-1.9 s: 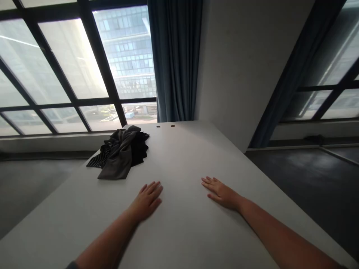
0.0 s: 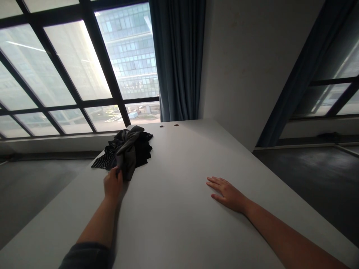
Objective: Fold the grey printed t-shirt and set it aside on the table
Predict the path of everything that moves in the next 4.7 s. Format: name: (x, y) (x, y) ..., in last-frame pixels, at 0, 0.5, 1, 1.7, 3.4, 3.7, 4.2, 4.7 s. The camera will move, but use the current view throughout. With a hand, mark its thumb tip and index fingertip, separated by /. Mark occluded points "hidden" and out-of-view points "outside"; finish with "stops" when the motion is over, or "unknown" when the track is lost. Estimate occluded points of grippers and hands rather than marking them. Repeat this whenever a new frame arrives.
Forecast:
grey printed t-shirt: (128, 151) (134, 159) (158, 176) (175, 200) (190, 193) (194, 192) (194, 186) (195, 203)
pile of dark clothes: (140, 149) (140, 149) (140, 149) (140, 149) (123, 153) stops
left hand: (120, 171)/(119, 167) (157, 176)/(159, 173) (201, 206)/(204, 205) (171, 176)/(172, 180) (141, 150)/(141, 152) (142, 152)/(142, 151) (174, 213)/(172, 196) (142, 221)/(140, 231)
right hand: (211, 195)/(205, 183) (211, 193)/(206, 184) (216, 183)/(211, 181) (194, 196)/(186, 185) (215, 162)/(211, 162) (223, 161)/(219, 160) (208, 204)/(205, 198) (235, 221)/(231, 223)

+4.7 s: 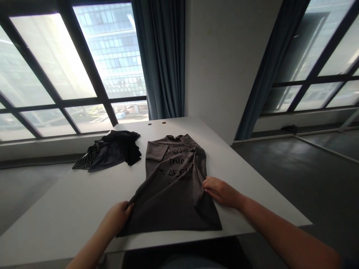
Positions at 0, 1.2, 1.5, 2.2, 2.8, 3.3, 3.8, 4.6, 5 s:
grey printed t-shirt: (175, 178) (180, 174) (180, 179) (181, 184) (185, 194) (186, 190) (186, 190) (187, 193) (188, 194)
left hand: (133, 203)/(132, 212) (122, 221)/(125, 221) (130, 241)/(129, 244) (162, 157)/(161, 153) (146, 153)/(144, 150) (145, 147)/(142, 148) (134, 151)/(129, 147) (161, 148)/(157, 144) (151, 143)/(147, 141)
right hand: (206, 191)/(204, 193) (261, 205)/(247, 198) (257, 231)/(254, 230) (194, 156)/(191, 155) (215, 148)/(218, 149) (215, 145)/(215, 143) (228, 143)/(230, 142) (205, 143)/(207, 140) (206, 142)/(207, 139)

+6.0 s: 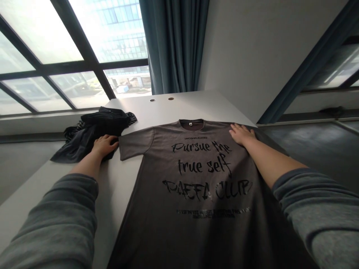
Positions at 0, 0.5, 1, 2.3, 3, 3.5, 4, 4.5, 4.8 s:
grey printed t-shirt: (204, 197) (204, 197) (203, 195) (204, 201) (214, 217) (208, 201) stops
left hand: (117, 143)/(117, 138) (109, 138)/(109, 136) (125, 140)/(126, 137) outside outside (126, 248)/(134, 225) (163, 172)/(163, 165) (168, 132)/(162, 127) (168, 130)/(161, 125)
right hand: (229, 129)/(231, 124) (229, 129)/(231, 125) (232, 130)/(232, 128) outside outside (267, 191)/(262, 174) (233, 152)/(231, 143) (220, 132)/(220, 126) (218, 127)/(219, 122)

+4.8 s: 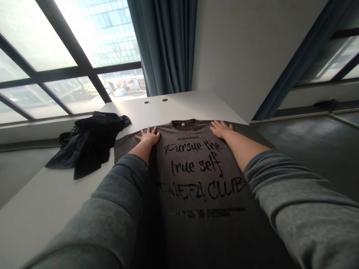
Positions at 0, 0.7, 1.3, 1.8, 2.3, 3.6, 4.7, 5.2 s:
grey printed t-shirt: (196, 199) (195, 193) stops
left hand: (161, 131)/(155, 127) (151, 126)/(149, 126) (146, 122)/(146, 123) (138, 125)/(137, 124) unknown
right hand: (210, 126)/(211, 121) (215, 120)/(218, 121) (213, 114)/(214, 116) (219, 116)/(218, 115) (234, 133)/(239, 127) (198, 133)/(200, 125) (236, 129)/(239, 125) (246, 199)/(239, 177)

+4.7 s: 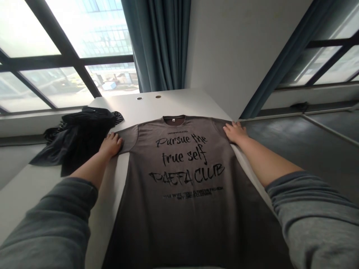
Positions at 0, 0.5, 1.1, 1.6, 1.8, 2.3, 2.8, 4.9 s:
left hand: (121, 138)/(118, 134) (138, 210)/(141, 188) (131, 225)/(135, 200) (145, 190)/(138, 175) (144, 190)/(138, 176) unknown
right hand: (224, 126)/(226, 123) (230, 188)/(225, 170) (247, 209)/(242, 184) (223, 176)/(228, 163) (223, 177)/(229, 164) (225, 176)/(227, 164) (228, 175)/(228, 162) unknown

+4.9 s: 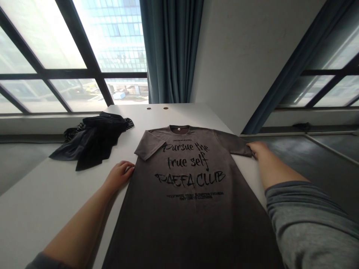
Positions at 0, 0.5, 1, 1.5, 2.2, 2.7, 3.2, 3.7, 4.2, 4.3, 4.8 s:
left hand: (133, 168)/(134, 167) (133, 169)/(135, 167) (133, 169)/(134, 167) (134, 169)/(135, 167) (133, 170)/(134, 168) (133, 170)/(134, 167) (134, 170)/(134, 167) (138, 171)/(139, 162) (140, 179)/(142, 168) (135, 188)/(136, 175) (110, 256)/(110, 257)

